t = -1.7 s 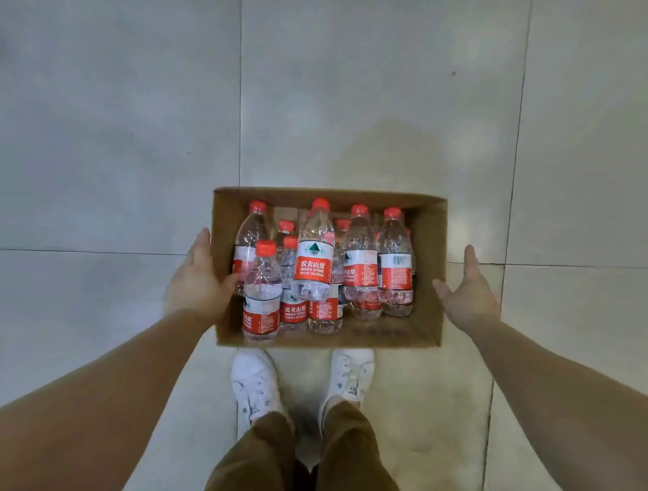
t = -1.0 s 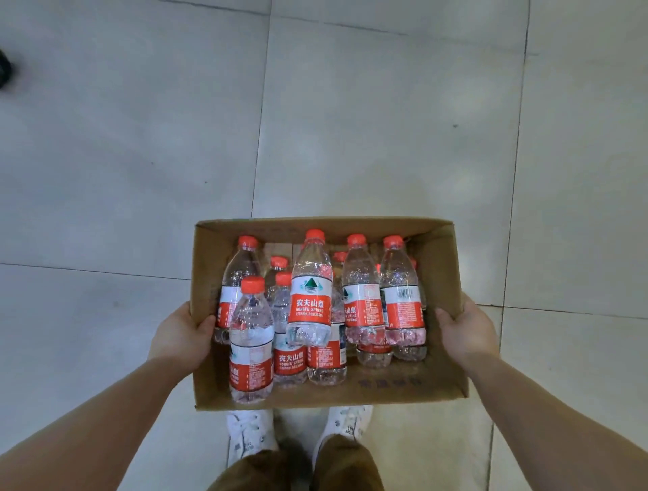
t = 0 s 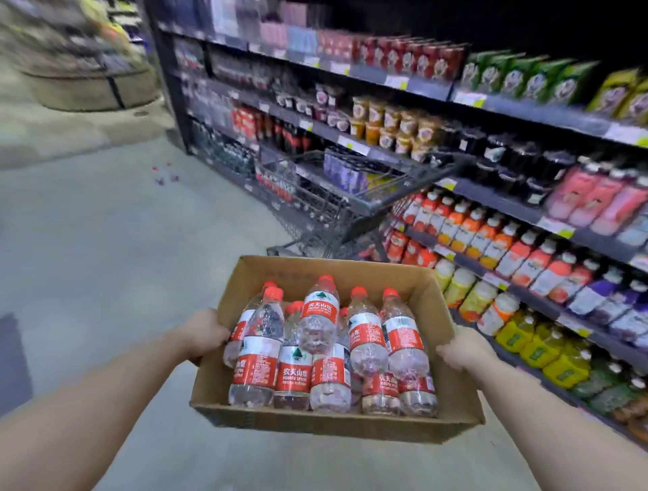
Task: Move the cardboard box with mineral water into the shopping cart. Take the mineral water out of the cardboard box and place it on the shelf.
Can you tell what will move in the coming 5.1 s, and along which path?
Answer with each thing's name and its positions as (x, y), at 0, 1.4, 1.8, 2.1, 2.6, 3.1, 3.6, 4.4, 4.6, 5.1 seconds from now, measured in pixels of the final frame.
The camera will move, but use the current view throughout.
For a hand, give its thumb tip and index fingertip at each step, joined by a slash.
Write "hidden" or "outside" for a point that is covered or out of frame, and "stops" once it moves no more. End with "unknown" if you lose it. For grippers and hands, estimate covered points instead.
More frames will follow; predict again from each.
open cardboard box: (336, 349) (300, 129) (322, 168) (323, 193) (321, 204) (324, 195) stops
red-capped water bottle: (259, 350) (259, 350) (259, 350) (259, 350) (259, 350) (304, 180) (302, 179) (242, 94) (219, 75) (218, 70)
red-capped water bottle: (320, 314) (320, 314) (320, 314) (320, 314) (320, 314) (322, 183) (322, 182) (255, 96) (234, 78) (234, 75)
left hand: (224, 336)/(224, 339) (265, 106)/(262, 108) (297, 147)/(296, 152) (298, 176)/(297, 178) (300, 185)/(298, 187) (305, 184)/(303, 182) (301, 181)/(299, 188) (240, 98)/(243, 99) (219, 77)/(222, 80) (217, 71)/(223, 76)
right hand: (438, 347)/(443, 350) (339, 142)/(343, 145) (351, 179)/(355, 184) (347, 206)/(351, 212) (344, 218)/(352, 224) (323, 178)/(334, 191) (314, 180)/(328, 193) (251, 101)/(257, 101) (228, 84)/(234, 84) (229, 81)/(237, 79)

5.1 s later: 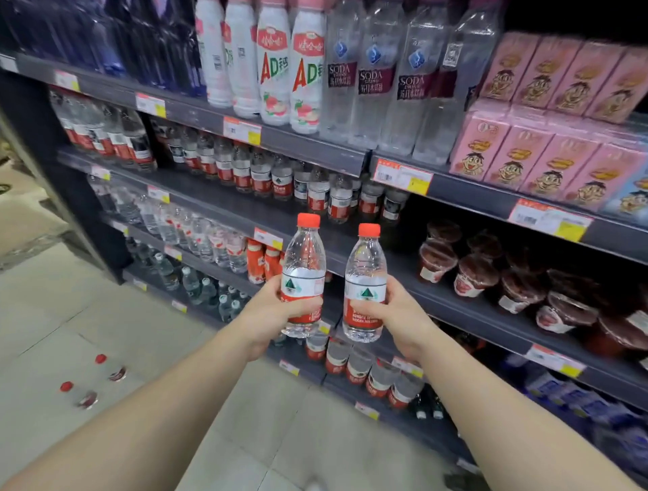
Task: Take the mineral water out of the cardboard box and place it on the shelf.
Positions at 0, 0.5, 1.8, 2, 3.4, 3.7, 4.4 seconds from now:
red-capped water bottle: (303, 275) (293, 232) (321, 217) (349, 214) (385, 213) (385, 213) hidden
red-capped water bottle: (366, 283) (359, 214) (360, 206) (360, 206) (360, 206) (360, 206) hidden
left hand: (325, 304)/(310, 279) (309, 258)/(299, 243) (330, 244)/(323, 223) (345, 249)/(345, 215) (336, 255)/(329, 236) (395, 303)/(393, 268) outside
right hand: (351, 307)/(359, 278) (350, 234)/(363, 219) (309, 231)/(323, 221) (334, 229)/(348, 216) (354, 251)/(382, 243) (417, 305)/(450, 286) outside

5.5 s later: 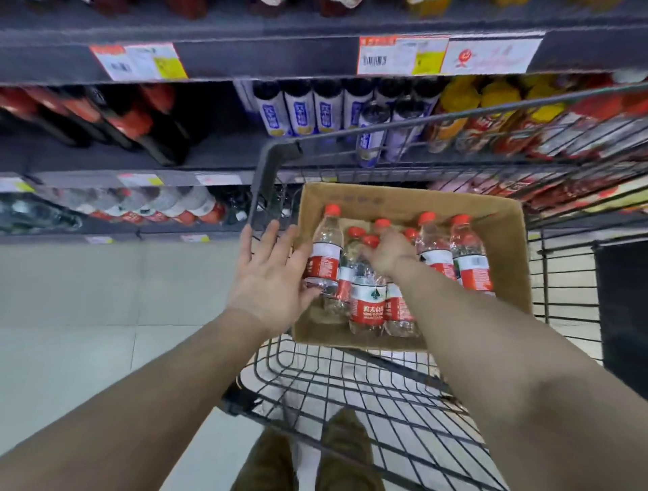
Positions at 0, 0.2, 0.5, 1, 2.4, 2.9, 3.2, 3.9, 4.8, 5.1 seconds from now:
red-capped water bottle: (369, 286) (368, 284) (342, 257) (288, 252) (258, 246) outside hidden outside outside outside
red-capped water bottle: (325, 253) (325, 253) (327, 246) (329, 238) (345, 258) hidden outside outside outside outside
left hand: (322, 282)/(309, 231) (341, 302)/(318, 241) (363, 304)/(339, 265) (308, 291)/(297, 262) (278, 292)/(277, 261) outside unknown
right hand: (355, 245)/(371, 229) (354, 250)/(362, 232) (335, 182)/(344, 179) (308, 253)/(338, 254) (355, 295)/(329, 260) unknown

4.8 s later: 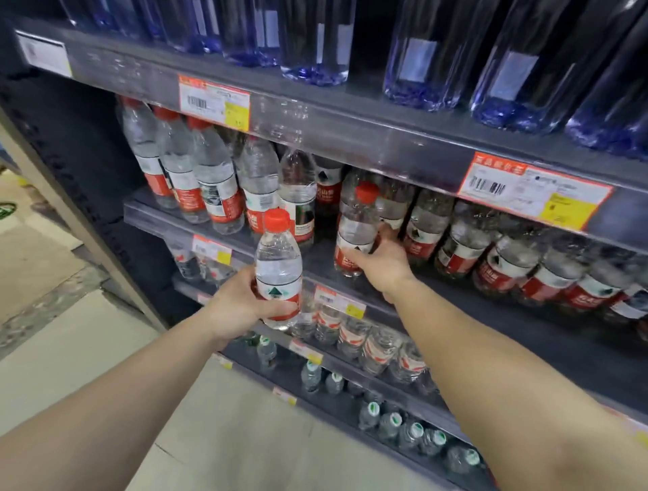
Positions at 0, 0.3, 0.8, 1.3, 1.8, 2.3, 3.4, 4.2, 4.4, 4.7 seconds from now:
red-capped water bottle: (278, 269) (280, 266) (294, 264) (370, 244) (379, 227) stops
red-capped water bottle: (356, 230) (350, 222) (341, 220) stops
left hand: (298, 310)/(283, 272) (296, 305)/(288, 272) (311, 303)/(299, 269) (375, 290)/(363, 249) (313, 299)/(306, 269) (355, 281)/(339, 257) unknown
right hand: (342, 245)/(364, 226) (333, 249)/(356, 229) (339, 243)/(361, 227) (353, 297)/(369, 257) (362, 260)/(386, 235) (400, 283)/(426, 258) unknown

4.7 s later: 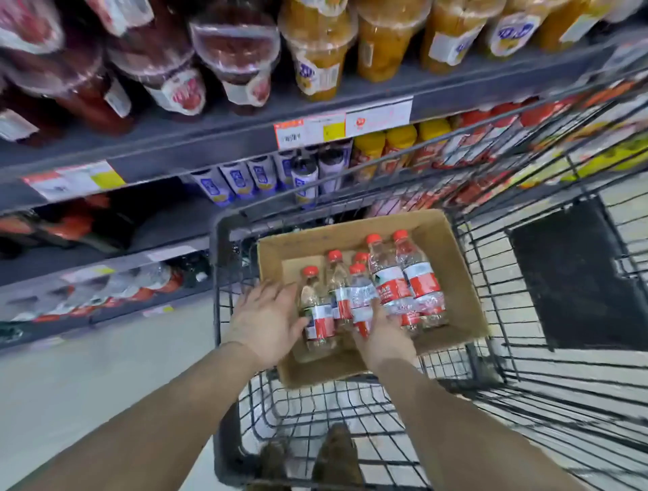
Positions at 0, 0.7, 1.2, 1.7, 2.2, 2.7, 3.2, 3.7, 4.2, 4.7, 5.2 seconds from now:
red-capped water bottle: (362, 300) (320, 294) (285, 300) (272, 311) outside hidden hidden hidden hidden outside hidden
red-capped water bottle: (388, 276) (388, 276) (383, 273) (368, 284) outside hidden hidden outside outside outside outside
left hand: (308, 312)/(297, 274) (349, 305)/(339, 285) (311, 311)/(294, 284) (301, 323)/(280, 290) outside unknown
right hand: (355, 323)/(378, 293) (335, 332)/(334, 287) (371, 295)/(401, 281) (359, 317)/(381, 287) outside unknown

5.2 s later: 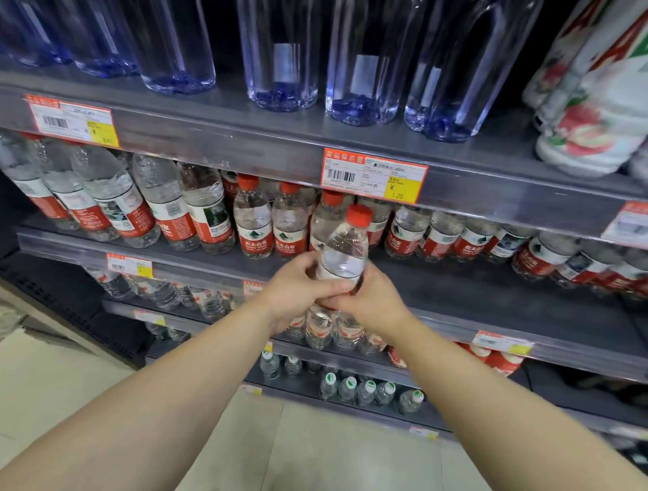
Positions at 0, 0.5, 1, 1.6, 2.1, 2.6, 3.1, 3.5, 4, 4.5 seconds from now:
red-capped water bottle: (342, 257) (368, 235) (368, 235) (399, 253) hidden hidden hidden hidden hidden hidden
left hand: (353, 285)/(339, 258) (317, 282)/(309, 264) (308, 284)/(293, 265) (480, 368)/(452, 305) outside outside outside outside outside outside
right hand: (319, 300)/(335, 263) (350, 261)/(370, 239) (353, 266)/(376, 242) (531, 367)/(558, 329) unknown

